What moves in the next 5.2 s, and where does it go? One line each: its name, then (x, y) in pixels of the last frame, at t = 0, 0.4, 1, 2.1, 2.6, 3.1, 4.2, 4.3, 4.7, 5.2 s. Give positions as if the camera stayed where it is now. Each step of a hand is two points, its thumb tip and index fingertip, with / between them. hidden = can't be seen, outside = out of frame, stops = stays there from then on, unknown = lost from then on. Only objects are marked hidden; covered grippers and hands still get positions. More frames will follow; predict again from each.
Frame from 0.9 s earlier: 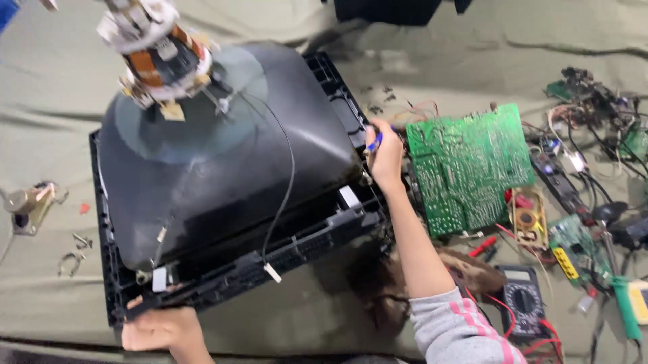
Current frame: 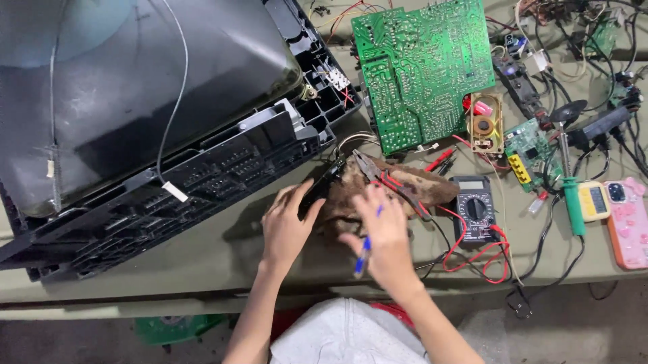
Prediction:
blue screwdriver: (366, 248) (367, 237) (403, 239) (345, 254) (342, 250) (351, 246) (354, 245) (353, 246) (389, 246) (538, 175)
small brown circuit board with white wires: (320, 188) (318, 195) (334, 208) (320, 214) (320, 213) (316, 218) (318, 218) (319, 217) (310, 214) (274, 228)
left hand: (321, 199)/(310, 180) (310, 208)/(305, 191) (316, 229)/(319, 223) (314, 233)/(314, 205) (315, 232)/(314, 207) (314, 233)/(310, 202) (310, 230)/(311, 206) (311, 231)/(311, 206) (309, 228)/(294, 205) (267, 240)/(261, 228)
right hand: (341, 232)/(353, 199) (355, 218)/(353, 204) (386, 216)/(381, 207) (323, 231)/(329, 238) (319, 231)/(329, 238) (324, 234)/(332, 237) (325, 231)/(333, 236) (325, 231)/(334, 236) (373, 221)/(381, 226) (504, 164)/(509, 165)

